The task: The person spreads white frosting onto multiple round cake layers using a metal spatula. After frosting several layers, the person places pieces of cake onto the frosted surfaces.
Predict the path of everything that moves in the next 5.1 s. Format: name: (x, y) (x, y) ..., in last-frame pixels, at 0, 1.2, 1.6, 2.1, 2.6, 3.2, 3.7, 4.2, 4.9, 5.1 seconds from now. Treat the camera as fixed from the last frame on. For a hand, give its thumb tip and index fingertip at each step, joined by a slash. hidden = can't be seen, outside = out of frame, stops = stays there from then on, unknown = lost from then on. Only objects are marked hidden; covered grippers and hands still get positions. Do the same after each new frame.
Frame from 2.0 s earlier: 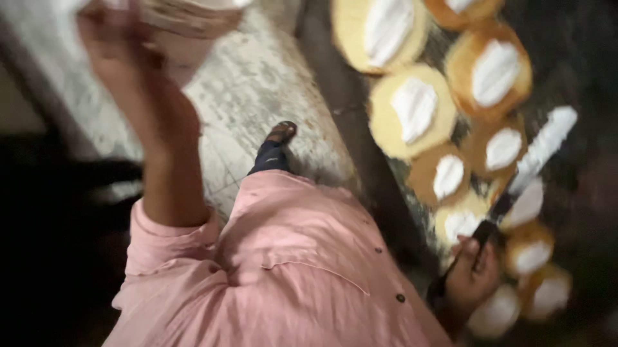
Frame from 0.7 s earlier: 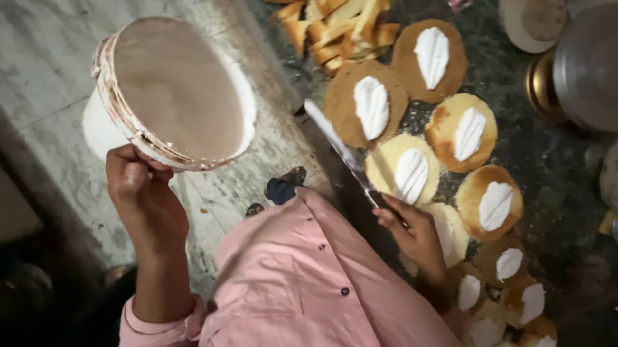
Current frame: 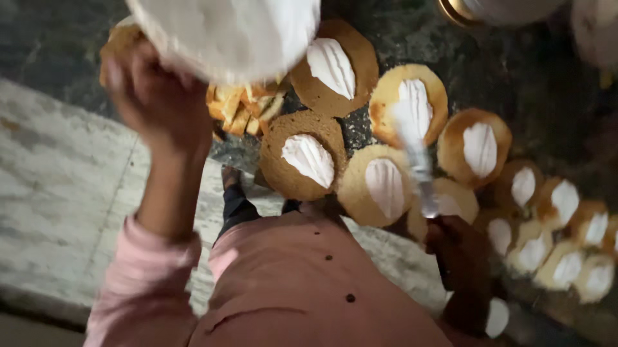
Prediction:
metal spatula with dark handle: (426, 193) (425, 154) (434, 130) (435, 148) (433, 133) (446, 148) (419, 153) (426, 175) (436, 152) (418, 131)
left hand: (111, 67)/(167, 70) (328, 136)/(324, 141) (334, 149)/(329, 151) (328, 142)/(323, 148) (335, 147)/(331, 152) (332, 147)/(326, 152) stops
right hand: (432, 226)/(430, 227) (434, 176)/(435, 163) (443, 159)/(440, 148) (436, 165)/(436, 160) (441, 158)/(440, 148) (448, 164)/(447, 157) (430, 167)/(429, 157) (435, 197)/(437, 191) (436, 169)/(439, 160) (424, 153)/(426, 142)

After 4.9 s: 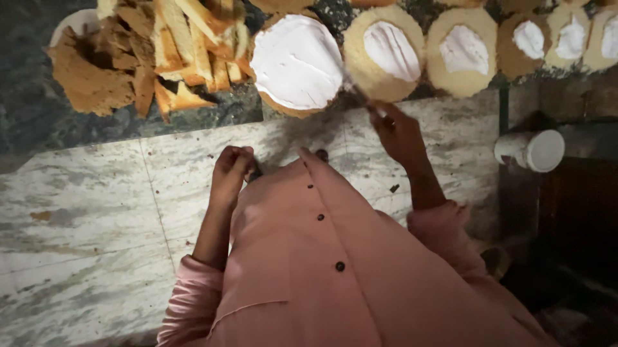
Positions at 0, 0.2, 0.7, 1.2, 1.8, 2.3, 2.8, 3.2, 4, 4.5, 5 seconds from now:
metal spatula with dark handle: (362, 96) (325, 89) (341, 85) (362, 122) (383, 88) (380, 72) (377, 55) (374, 42) (337, 20) outside (374, 9)
left hand: (249, 151)/(249, 158) (250, 151)/(248, 160) (250, 152)/(247, 160) (246, 152)/(245, 158) (254, 156)/(251, 166) (244, 146)/(241, 150) (250, 122)/(246, 130) (249, 124)/(250, 122) (249, 141)/(249, 138) (256, 138)/(252, 142) (254, 140)/(254, 142)
right hand: (369, 117)/(370, 103) (343, 111)/(339, 98) (343, 98)/(340, 84) (376, 138)/(379, 130) (384, 124)/(389, 98) (482, 36)/(487, 16) unknown

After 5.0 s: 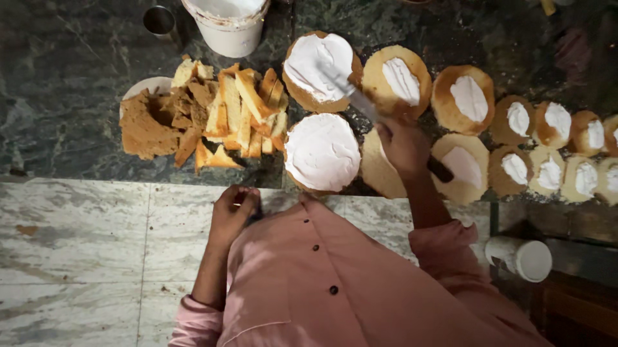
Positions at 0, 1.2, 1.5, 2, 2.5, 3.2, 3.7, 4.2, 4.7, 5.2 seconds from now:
metal spatula with dark handle: (369, 111) (380, 133) (375, 131) (367, 142) (368, 141) (387, 145) (370, 128) (375, 135) (375, 124) (358, 140)
left hand: (254, 194)/(253, 197) (262, 194)/(260, 195) (264, 195)/(260, 196) (262, 194)/(260, 194) (264, 193)/(259, 194) (261, 193)/(258, 194) (263, 193)/(259, 193) (264, 191)/(259, 195) (265, 195)/(261, 195) (267, 197)/(263, 196)
right hand: (370, 128)/(374, 119) (379, 145)/(380, 131) (378, 146)/(379, 133) (372, 155)/(371, 142) (382, 155)/(385, 144) (393, 167)/(397, 155) (374, 143)/(377, 132) (384, 151)/(387, 138) (384, 151)/(385, 139) (369, 157)/(370, 144)

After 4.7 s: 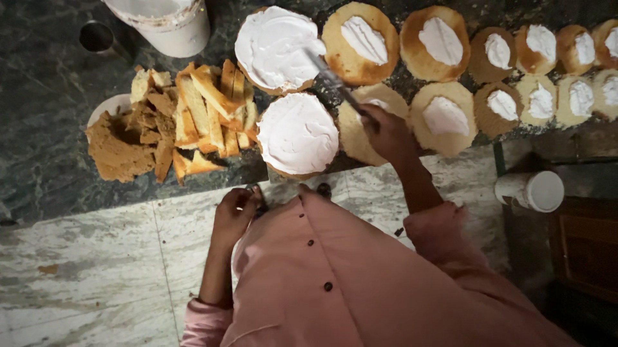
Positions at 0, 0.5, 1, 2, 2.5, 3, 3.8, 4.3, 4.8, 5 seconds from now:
metal spatula with dark handle: (348, 96) (334, 117) (319, 89) (337, 123) (392, 116) (405, 86) (373, 94) (368, 69) (353, 74) (375, 68)
left hand: (255, 196)/(252, 196) (258, 198)/(254, 196) (258, 197)/(251, 194) (256, 197)/(253, 194) (255, 195)/(253, 191) (254, 195)/(249, 195) (264, 201)/(259, 203) (265, 204)/(262, 202) (265, 204)/(261, 203) (260, 203)/(257, 202)
right hand: (363, 123)/(361, 110) (350, 132)/(347, 118) (331, 104)/(328, 89) (354, 141)/(352, 125) (400, 149)/(402, 136) (405, 108)/(408, 98) (389, 109)/(388, 97) (377, 85)/(376, 75) (366, 91)/(365, 74) (376, 89)/(377, 73)

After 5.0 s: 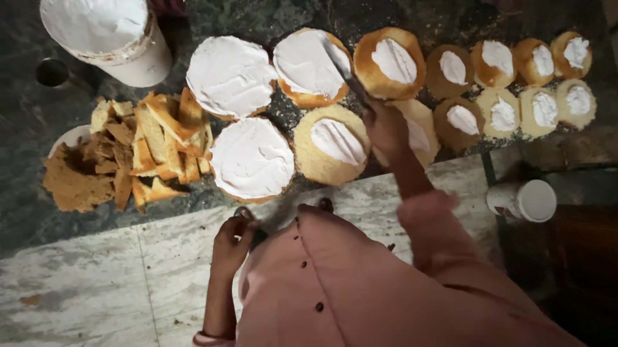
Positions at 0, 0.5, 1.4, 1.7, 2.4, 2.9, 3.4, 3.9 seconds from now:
metal spatula with dark handle: (361, 93) (370, 125) (379, 127) (358, 145) (359, 116) (364, 137) (377, 167) (383, 185)
left hand: (252, 226)/(249, 225) (250, 224)/(246, 225) (253, 228)/(248, 228) (253, 229)/(250, 227) (251, 231)/(245, 231) (244, 238)/(237, 238) (249, 236)/(240, 233) (263, 234)/(255, 228)
right hand: (363, 112)/(363, 97) (382, 145)/(381, 132) (386, 152)/(389, 140) (371, 159)/(369, 144) (367, 131)/(365, 115) (378, 156)/(378, 141) (389, 195)/(392, 182) (391, 212)/(392, 202)

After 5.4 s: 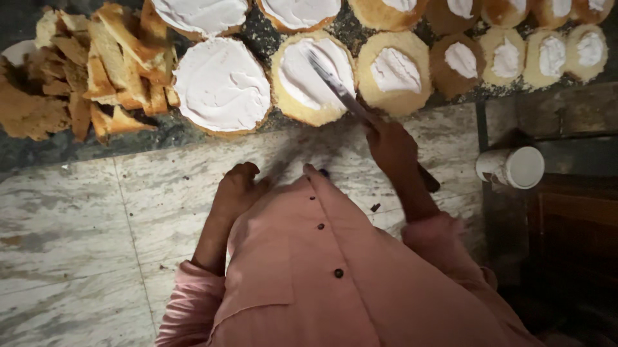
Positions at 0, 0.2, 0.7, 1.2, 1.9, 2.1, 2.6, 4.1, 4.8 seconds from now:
metal spatula with dark handle: (359, 110) (362, 97) (350, 110) (367, 94) (383, 115) (355, 141) (376, 137) (349, 153) (362, 114)
right hand: (366, 134)/(367, 124) (373, 127)/(372, 112) (364, 119)/(366, 103) (381, 121)/(383, 108) (386, 146)/(389, 136) (376, 156)/(376, 143) (377, 155)/(376, 141) (370, 167)/(371, 160) (362, 138)/(366, 124)

